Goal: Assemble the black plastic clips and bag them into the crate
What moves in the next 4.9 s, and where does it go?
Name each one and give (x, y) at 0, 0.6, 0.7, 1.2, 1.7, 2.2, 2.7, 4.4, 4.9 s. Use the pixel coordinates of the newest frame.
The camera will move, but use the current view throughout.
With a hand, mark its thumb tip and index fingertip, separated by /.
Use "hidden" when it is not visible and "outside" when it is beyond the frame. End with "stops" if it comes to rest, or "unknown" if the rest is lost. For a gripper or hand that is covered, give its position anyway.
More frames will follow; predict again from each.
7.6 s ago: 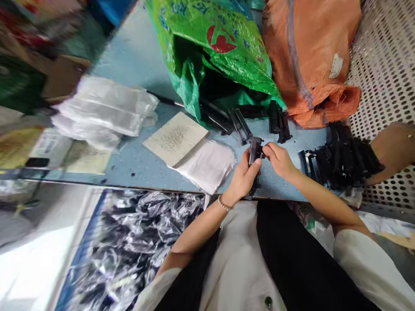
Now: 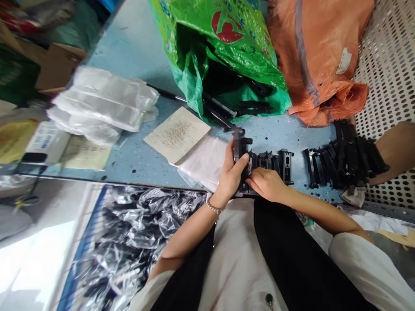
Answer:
black plastic clip set: (241, 157) (243, 165) (241, 165) (237, 167) (210, 148) (214, 180) (216, 173) hidden hidden
clear plastic bag: hidden hidden (204, 161) (213, 161) (206, 165) (213, 160) (202, 162) hidden hidden
clear plastic bag: hidden hidden hidden hidden hidden hidden hidden (205, 164) (212, 159)
left hand: (246, 153)/(237, 138) (239, 152)/(251, 156) (233, 156)/(245, 155) (203, 169)/(203, 172) (202, 161)/(202, 164) (201, 166)/(204, 147) (203, 178)/(208, 158) (168, 231)/(170, 233) (216, 170)/(217, 172)
right hand: (245, 182)/(251, 185) (273, 164)/(270, 155) (258, 178)/(254, 170) (245, 182)/(244, 182) (218, 160)/(220, 161) (228, 189)/(226, 199) (225, 178)/(229, 188) (242, 180)/(243, 174) (255, 163)/(261, 158)

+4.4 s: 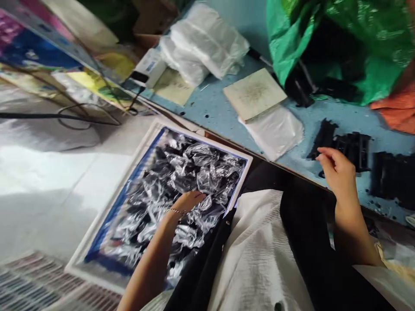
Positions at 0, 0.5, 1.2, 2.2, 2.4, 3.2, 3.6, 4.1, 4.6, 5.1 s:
black plastic clip set: (341, 145) (341, 145) (341, 145) (341, 145) (336, 157) (314, 151) (314, 150) (293, 151) (288, 148) (287, 141)
black plastic clip set: (323, 140) (323, 140) (299, 149) hidden hidden hidden hidden hidden hidden hidden
clear plastic bag: hidden hidden hidden (275, 132) (275, 132) (275, 132) (279, 129) (279, 134) (279, 131) (284, 137)
left hand: (216, 184)/(215, 187) (277, 143)/(278, 145) (266, 139)/(274, 120) unknown
right hand: (315, 157)/(311, 153) (321, 148)/(327, 146) (294, 158)/(291, 160) (346, 155)/(347, 159) (332, 158)/(336, 163) (325, 160)/(323, 159) (321, 166)/(318, 167) (295, 166)/(292, 168) (293, 164)/(291, 167) (291, 161)/(288, 164)

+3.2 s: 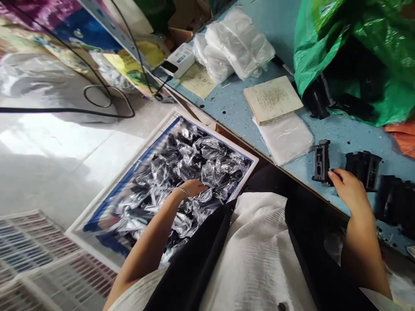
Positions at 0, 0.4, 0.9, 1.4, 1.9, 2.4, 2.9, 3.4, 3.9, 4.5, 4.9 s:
black plastic clip set: (357, 166) (357, 166) (357, 166) (357, 166) (357, 166) (357, 166) (357, 166) (351, 174) (335, 165) (320, 150) (308, 143)
black plastic clip set: (322, 162) (327, 161) (311, 157) (305, 153) (304, 146) (168, 161) hidden hidden hidden hidden hidden
clear plastic bag: (286, 138) (290, 136) (289, 141) (290, 138) (295, 144) (172, 158) hidden hidden hidden hidden hidden
clear plastic bag: hidden hidden hidden hidden hidden (286, 137) (286, 137) (295, 134) (296, 138) (299, 122) (311, 139)
left hand: (214, 185)/(207, 191) (291, 148)/(291, 152) (279, 138)/(288, 133) (277, 145)/(290, 126) (297, 178)/(317, 165) (203, 176)/(208, 168) (214, 202)/(211, 198) (293, 154)/(293, 151) (282, 140)/(287, 140) (291, 151)/(311, 138) (297, 175)/(320, 165)
right hand: (331, 174)/(329, 172) (326, 179)/(323, 180) (301, 174)/(297, 176) (300, 172)/(297, 175) (298, 168)/(295, 171) (271, 176)/(267, 170) (287, 177)/(283, 174) (351, 187)/(358, 185) (332, 179)/(322, 184) (317, 164)/(306, 160) unknown

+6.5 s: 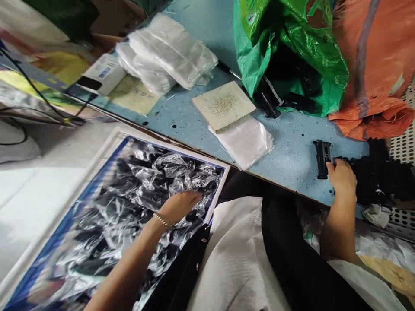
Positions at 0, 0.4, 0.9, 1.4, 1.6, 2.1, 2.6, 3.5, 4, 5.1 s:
black plastic clip set: (322, 159) (316, 156) (299, 148) (264, 160) (261, 157) (257, 159) (257, 154) (262, 143) (203, 155) hidden
clear plastic bag: (246, 142) (248, 137) (253, 141) (251, 139) (252, 139) (253, 138) (251, 139) (258, 138) (199, 151) hidden
right hand: (326, 160)/(326, 160) (319, 156)/(320, 158) (306, 156)/(307, 151) (270, 166)/(263, 175) (265, 167)/(265, 171) (261, 166)/(264, 172) (264, 162)/(267, 167) (269, 151)/(271, 161) (225, 172)/(225, 173) (232, 171)/(233, 167)

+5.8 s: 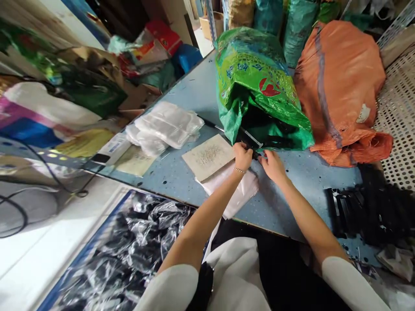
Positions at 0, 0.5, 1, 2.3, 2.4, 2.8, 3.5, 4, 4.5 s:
black plastic clip set: (252, 150) (266, 178) (272, 187) (271, 189) (277, 189) (269, 187) (269, 187) (291, 201) (286, 215)
black plastic clip set: (278, 142) (278, 142) (278, 142) (278, 142) (278, 142) (278, 142) (278, 142) (276, 141) (274, 179)
left hand: (249, 150)/(245, 145) (267, 173)/(270, 171) (276, 180)/(275, 182) (277, 186)/(273, 185) (278, 190)/(272, 184) (273, 185)/(271, 183) (277, 182)/(274, 185) (288, 193)/(286, 189) (277, 173)/(272, 165)
right hand: (260, 156)/(262, 155) (285, 178)/(276, 186) (279, 194)/(278, 197) (271, 213)/(278, 225) (273, 208)/(277, 229) (272, 209)/(273, 224) (273, 216)/(276, 218) (284, 145)/(282, 139) (284, 188)/(279, 182)

